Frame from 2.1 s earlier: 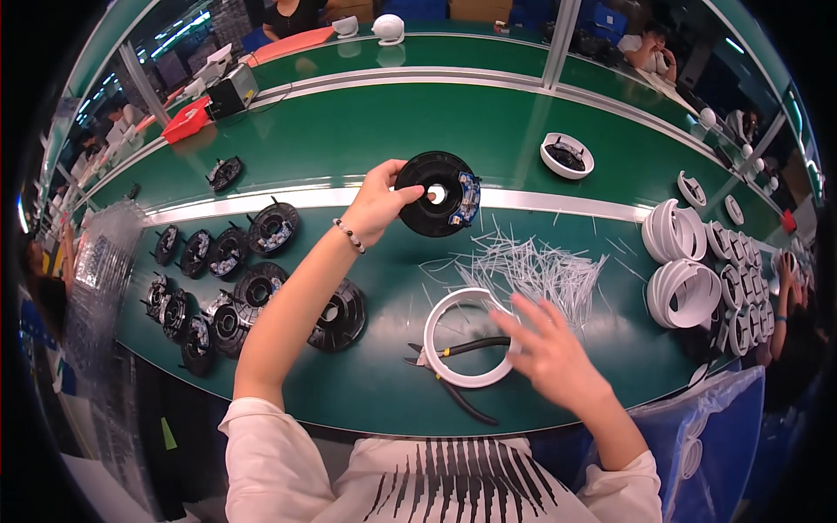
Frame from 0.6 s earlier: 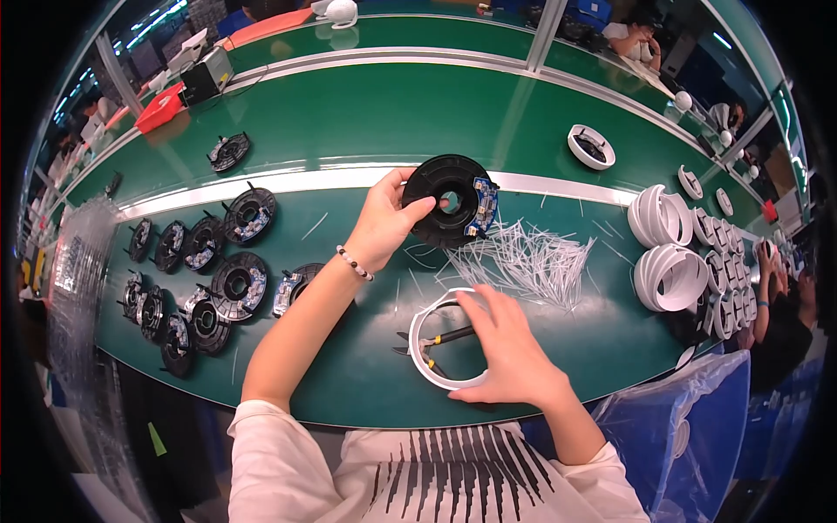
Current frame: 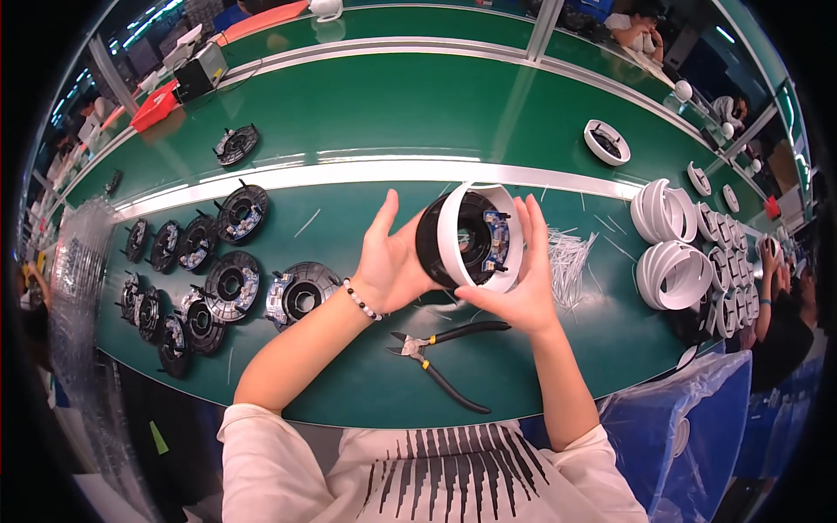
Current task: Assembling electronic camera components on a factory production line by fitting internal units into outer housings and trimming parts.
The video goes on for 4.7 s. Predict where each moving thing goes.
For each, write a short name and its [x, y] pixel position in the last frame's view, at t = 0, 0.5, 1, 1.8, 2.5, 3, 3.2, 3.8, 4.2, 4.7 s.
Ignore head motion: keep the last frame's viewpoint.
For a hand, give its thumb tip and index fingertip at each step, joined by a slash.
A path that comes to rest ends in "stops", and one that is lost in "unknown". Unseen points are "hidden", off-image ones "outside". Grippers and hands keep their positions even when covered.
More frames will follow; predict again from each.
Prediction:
black disc with circuit board: [463, 239] [458, 247] [456, 254] [461, 244] [453, 226] [458, 228] [465, 233] [557, 142] [514, 106] [505, 118]
white ring housing: [480, 238] [462, 251] [458, 259] [462, 243] [460, 230] [464, 232] [465, 239] [533, 143] [511, 107] [508, 116]
black disc with circuit board: [237, 144] [237, 144] [237, 144] [237, 144] [237, 144] [237, 144] [237, 144] [237, 144] [237, 144] [389, 111]
white ring housing: hidden hidden hidden hidden hidden hidden hidden [682, 262] [660, 268] [597, 314]
left hand: [397, 188]/[466, 200] [417, 209]/[467, 215] [409, 196]/[479, 220] [433, 214]/[468, 216] [415, 188]/[459, 204] [428, 193]/[462, 211] [426, 207]/[444, 223] [431, 126]/[424, 132] [458, 111]/[442, 123] [391, 120]/[372, 107]
right hand: [460, 294]/[531, 199] [446, 316]/[506, 205] [446, 323]/[498, 209] [433, 300]/[505, 206] [464, 271]/[468, 244] [476, 269]/[487, 245] [482, 269]/[492, 243] [664, 254]/[677, 248] [698, 247]/[699, 252] [626, 302]/[630, 259]

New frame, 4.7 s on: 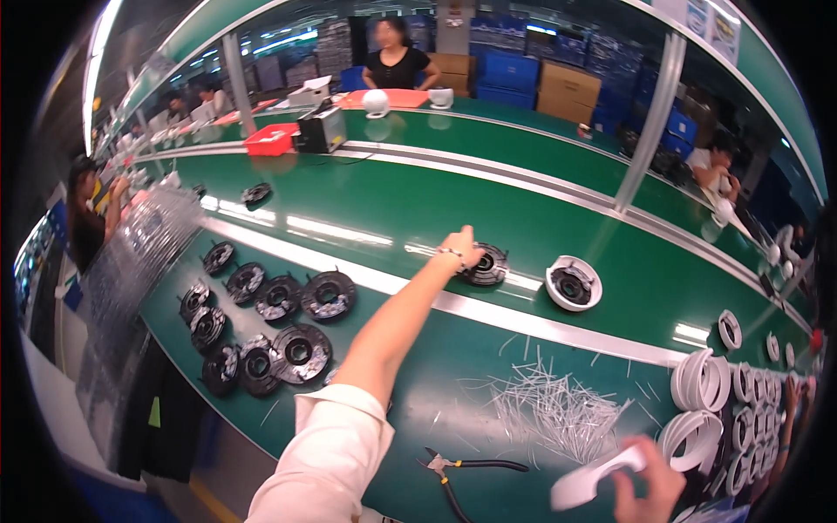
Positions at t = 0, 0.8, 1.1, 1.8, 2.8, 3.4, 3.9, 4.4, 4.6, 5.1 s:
black disc with circuit board: [484, 264] [473, 317] [445, 330] [502, 393] [484, 406] [479, 407] [486, 319] [519, 289] [522, 341] [467, 340]
white ring housing: [599, 476] [523, 477] [507, 471] [523, 405] [491, 410] [479, 406] [485, 322] [521, 290] [526, 341] [469, 339]
left hand: [481, 251]/[467, 232] [458, 319]/[467, 289] [419, 304]/[443, 300] [489, 445]/[513, 394] [463, 363]/[508, 373] [470, 385]/[507, 372] [457, 288]/[478, 297] [502, 260]/[513, 270] [517, 295]/[527, 310] [467, 303]/[460, 294]
right hand: [628, 469]/[641, 437] [524, 455]/[555, 419] [475, 506]/[515, 428] [494, 432]/[574, 372] [453, 452]/[542, 373] [443, 436]/[528, 371] [463, 486]/[510, 433] [463, 515]/[502, 457] [528, 448]/[567, 398] [479, 514]/[486, 459]

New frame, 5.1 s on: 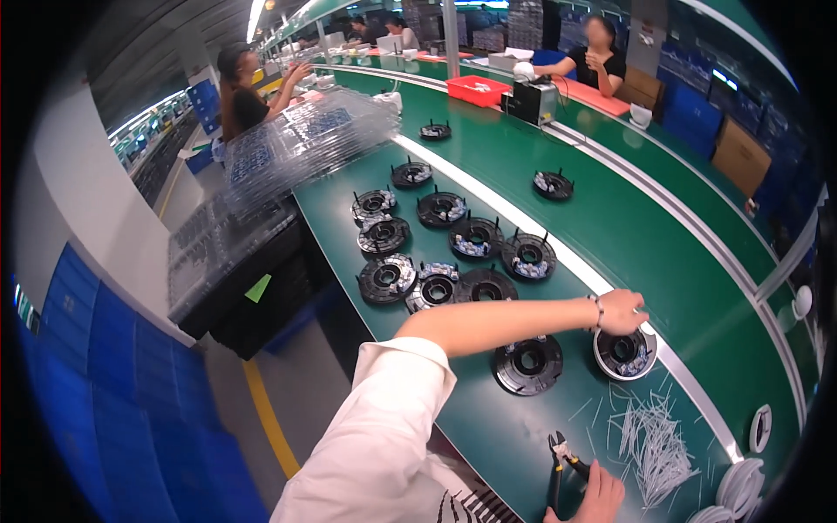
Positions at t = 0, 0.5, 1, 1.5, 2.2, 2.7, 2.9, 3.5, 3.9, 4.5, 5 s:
black and yellow cutting pliers: [565, 463] [663, 388] [390, 102] [323, 108] [319, 105] [303, 104] [300, 98] hidden hidden hidden hidden
white camera unit with wires: [388, 102] [388, 102] [388, 102] [388, 102] [388, 102] [388, 102] [388, 102] [425, 107] [423, 115] [435, 103] [357, 94]
left hand: [644, 318]/[636, 308] [617, 389]/[621, 394] [373, 103]/[373, 128] [329, 115]/[321, 118] [321, 115]/[313, 118] [305, 111]/[297, 113] [303, 105]/[296, 105] [430, 130]/[429, 122] [403, 135]/[404, 119] [434, 124]/[428, 117] [357, 108]/[348, 101]
right hand: [556, 511]/[599, 461] [599, 444]/[650, 369] [485, 480]/[494, 443] [494, 480]/[507, 448] [496, 481]/[508, 452] [490, 481]/[506, 453] [492, 484]/[506, 457] [484, 495]/[491, 472] [489, 502]/[490, 475] outside/[497, 493] [538, 496]/[495, 494]

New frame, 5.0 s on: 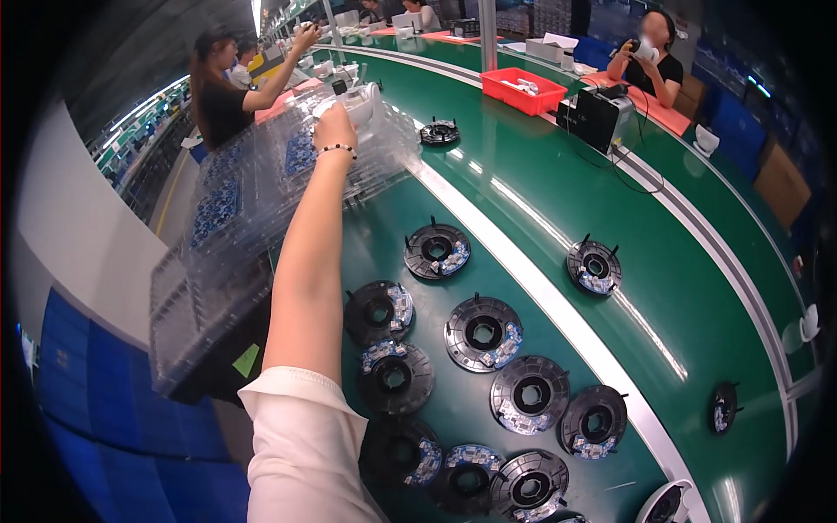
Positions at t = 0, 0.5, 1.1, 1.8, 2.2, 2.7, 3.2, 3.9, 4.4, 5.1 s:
black disc with circuit board: [664, 506] [664, 506] [664, 506] [664, 506] [664, 506] [664, 506] [664, 506] [664, 506] [664, 506] outside
white ring housing: [664, 503] [664, 503] [664, 503] [664, 503] [664, 503] [664, 503] [664, 503] [664, 503] [664, 503] outside
white camera unit with wires: [351, 107] [367, 108] [336, 75] [336, 75] [336, 75] [336, 75] [336, 75] hidden hidden hidden
black disc with circuit board: [723, 408] [723, 408] [723, 408] [732, 426] [729, 424] [606, 481] stops
black disc with circuit board: [594, 267] [594, 267] [594, 267] [594, 267] [594, 267] [594, 267] [666, 339] [326, 345] [346, 390] [346, 390]
left hand: [352, 125]/[339, 115] [372, 118]/[363, 113] [605, 229]/[661, 163] outside outside outside [663, 361]/[663, 350] [327, 376]/[322, 355] [660, 496]/[683, 459] outside
right hand: outside outside outside [728, 451]/[746, 428] [712, 462]/[724, 445] [596, 518]/[613, 492] outside outside outside unknown

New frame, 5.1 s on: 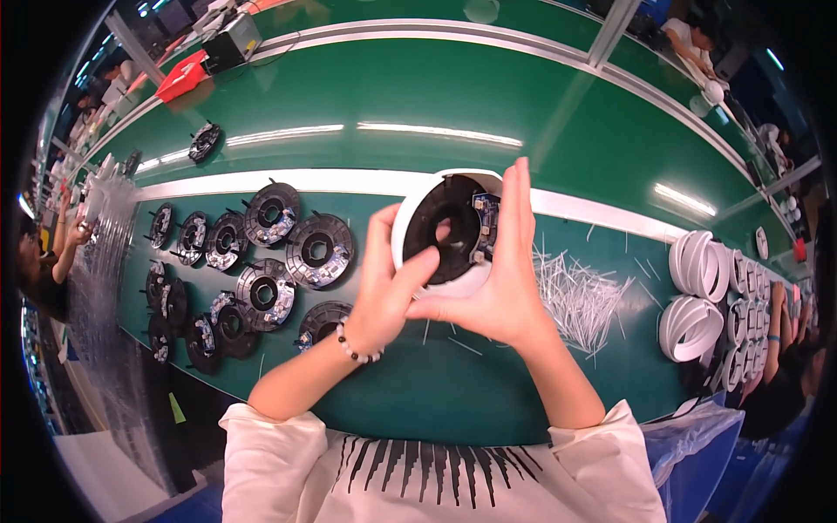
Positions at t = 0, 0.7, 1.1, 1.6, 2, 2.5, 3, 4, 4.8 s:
black disc with circuit board: [447, 230] [445, 318] [444, 325] [442, 328] [471, 357] [471, 380] [488, 388] [488, 413] [497, 420]
white ring housing: [449, 233] [445, 319] [445, 331] [441, 325] [471, 335] [475, 354] [493, 367] [492, 392] [501, 400]
left hand: [426, 252]/[417, 203] [403, 282]/[455, 280] [403, 317]/[454, 305] [396, 276]/[455, 281] [430, 294]/[483, 311] [430, 381]/[419, 325] [457, 381]/[456, 328] [487, 415]/[484, 367] [485, 429]/[481, 354]
right hand: [418, 308]/[522, 168] [440, 371]/[467, 260] [442, 378]/[467, 270] [440, 379]/[459, 285] [498, 366]/[515, 324] [497, 382]/[528, 329] [508, 392]/[530, 350] [485, 411]/[515, 373] [506, 426]/[528, 380]

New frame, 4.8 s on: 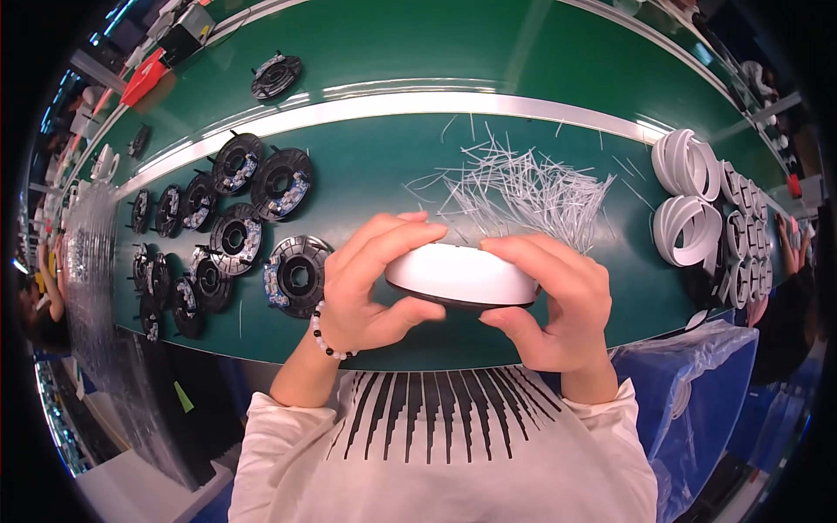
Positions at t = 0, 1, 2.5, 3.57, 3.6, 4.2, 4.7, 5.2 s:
black disc with circuit board: [460, 302] [444, 281] [454, 187] [484, 229] [486, 232] [510, 274] [500, 306] [501, 283]
white ring housing: [460, 273] [447, 247] [451, 203] [472, 206] [476, 208] [494, 263] [484, 296] [503, 275]
left hand: [453, 322]/[432, 228] [358, 280]/[367, 200] [412, 204]/[396, 157] [447, 273]/[431, 180] [450, 279]/[434, 186] [446, 301]/[457, 259] [463, 345]/[442, 304] [450, 342]/[467, 368]
right hand: [476, 313]/[488, 246] [491, 292]/[510, 219] [502, 192]/[476, 174] [519, 229]/[523, 164] [523, 234]/[526, 165] [532, 303]/[536, 212] [496, 350]/[534, 284] [527, 362]/[527, 384]

